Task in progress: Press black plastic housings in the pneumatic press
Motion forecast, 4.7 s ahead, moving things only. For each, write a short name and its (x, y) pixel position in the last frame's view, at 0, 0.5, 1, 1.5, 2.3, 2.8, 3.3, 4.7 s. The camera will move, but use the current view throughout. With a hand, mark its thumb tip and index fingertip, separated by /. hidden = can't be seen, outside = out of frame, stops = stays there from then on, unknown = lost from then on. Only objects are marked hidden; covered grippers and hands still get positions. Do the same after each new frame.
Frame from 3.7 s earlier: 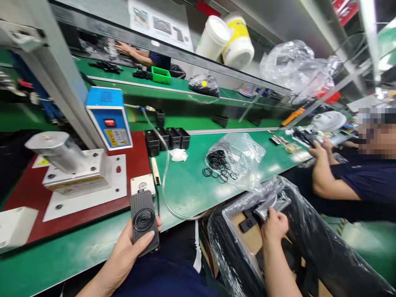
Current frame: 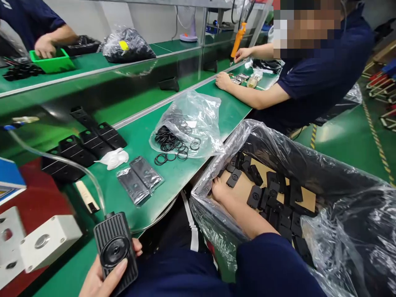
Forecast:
black ribbed housing: hidden hidden (98, 272) (92, 281) outside outside outside outside
black hollow housing: hidden hidden hidden (232, 168) outside (37, 296) outside outside
right hand: (207, 182)/(209, 179) (206, 182)/(208, 179) (207, 179)/(208, 176) (230, 175)/(235, 167) (46, 281)/outside (7, 285)/(36, 246) (11, 289)/(32, 256) outside

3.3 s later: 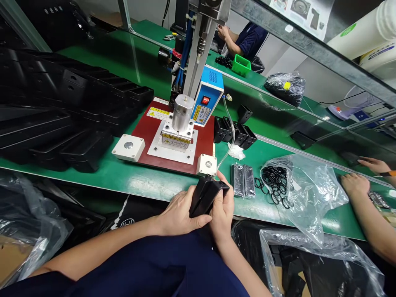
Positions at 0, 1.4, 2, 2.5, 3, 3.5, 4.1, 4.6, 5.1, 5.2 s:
black ribbed housing: (200, 196) (203, 199) (202, 200) (203, 201) (207, 199) (206, 200) (206, 202) (211, 192) (203, 190) (197, 181)
black hollow housing: (212, 198) (213, 202) (212, 202) (213, 203) (216, 205) (215, 209) (213, 212) (221, 192) (215, 192) (210, 181)
left hand: (209, 216)/(204, 191) (209, 219)/(202, 203) (208, 219)/(199, 205) (209, 220)/(199, 206) (214, 220)/(210, 194) (215, 225)/(204, 204) (210, 224)/(203, 203) (218, 211)/(205, 196) (213, 190)/(216, 175) (209, 181)/(213, 173)
right hand: (219, 187)/(219, 176) (227, 185)/(211, 183) (227, 186)/(214, 182) (231, 190)/(215, 189) (236, 202)/(227, 189) (233, 205)/(220, 195) (232, 200)/(218, 194) (243, 182)/(222, 179) (242, 172)/(223, 164) (230, 182)/(219, 167)

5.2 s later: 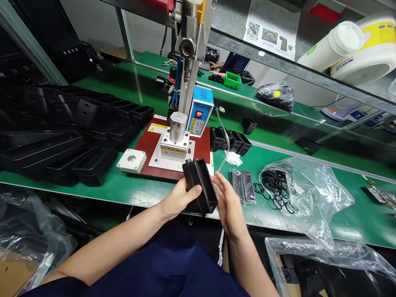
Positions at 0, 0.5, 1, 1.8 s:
black ribbed housing: (193, 186) (183, 187) (187, 184) (200, 183)
black hollow housing: (205, 186) (197, 185) (198, 180) (212, 181)
left hand: (203, 185)/(208, 179) (197, 190)/(202, 183) (176, 170)/(193, 166) (200, 182)/(207, 169)
right hand: (223, 186)/(214, 173) (194, 202)/(201, 190) (198, 201)/(201, 187) (206, 199)/(212, 190)

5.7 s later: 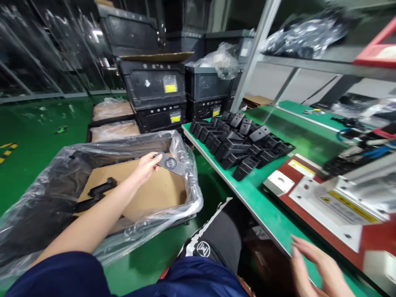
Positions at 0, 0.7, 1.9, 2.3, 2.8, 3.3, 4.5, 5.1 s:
long black ribbed housing: (171, 164) outside outside outside stops
left hand: (163, 153)/(164, 157) (358, 280)/(335, 257) outside (361, 170)/(354, 158) (287, 193)/(290, 184) stops
right hand: (292, 251)/(291, 242) outside outside outside outside outside outside outside

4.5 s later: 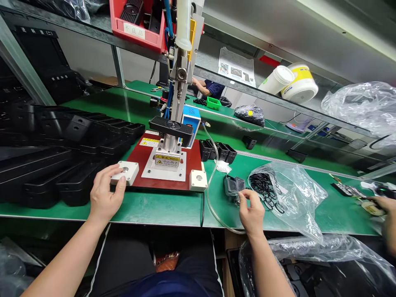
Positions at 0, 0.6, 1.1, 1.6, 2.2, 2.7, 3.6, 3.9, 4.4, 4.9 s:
black housing with clear sleeve: (240, 186) (240, 186) (240, 193) (240, 194) (247, 181) (246, 182) (248, 200) (248, 202) (247, 198) (248, 202)
right hand: (241, 194)/(239, 195) (246, 200)/(248, 199) (237, 178)/(238, 180) (237, 176)/(237, 179) (259, 163)/(256, 170) (259, 168)/(255, 175) (248, 183)/(268, 195) (248, 189)/(264, 199) (252, 182)/(259, 193) (256, 177)/(260, 187)

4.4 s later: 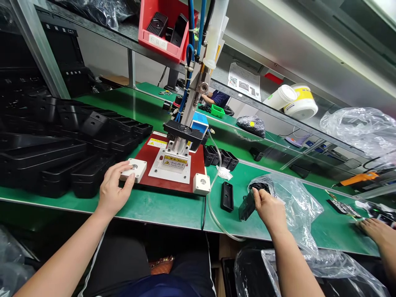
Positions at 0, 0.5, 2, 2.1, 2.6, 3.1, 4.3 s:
black housing with clear sleeve: (247, 205) (248, 209) (251, 205) (250, 205) (251, 204) (247, 197) (235, 189)
right hand: (254, 190)/(259, 202) (258, 186)/(261, 196) (265, 185)/(267, 199) (262, 185)/(263, 199) (273, 194)/(265, 193) (258, 189)/(256, 192) (244, 201)/(241, 202)

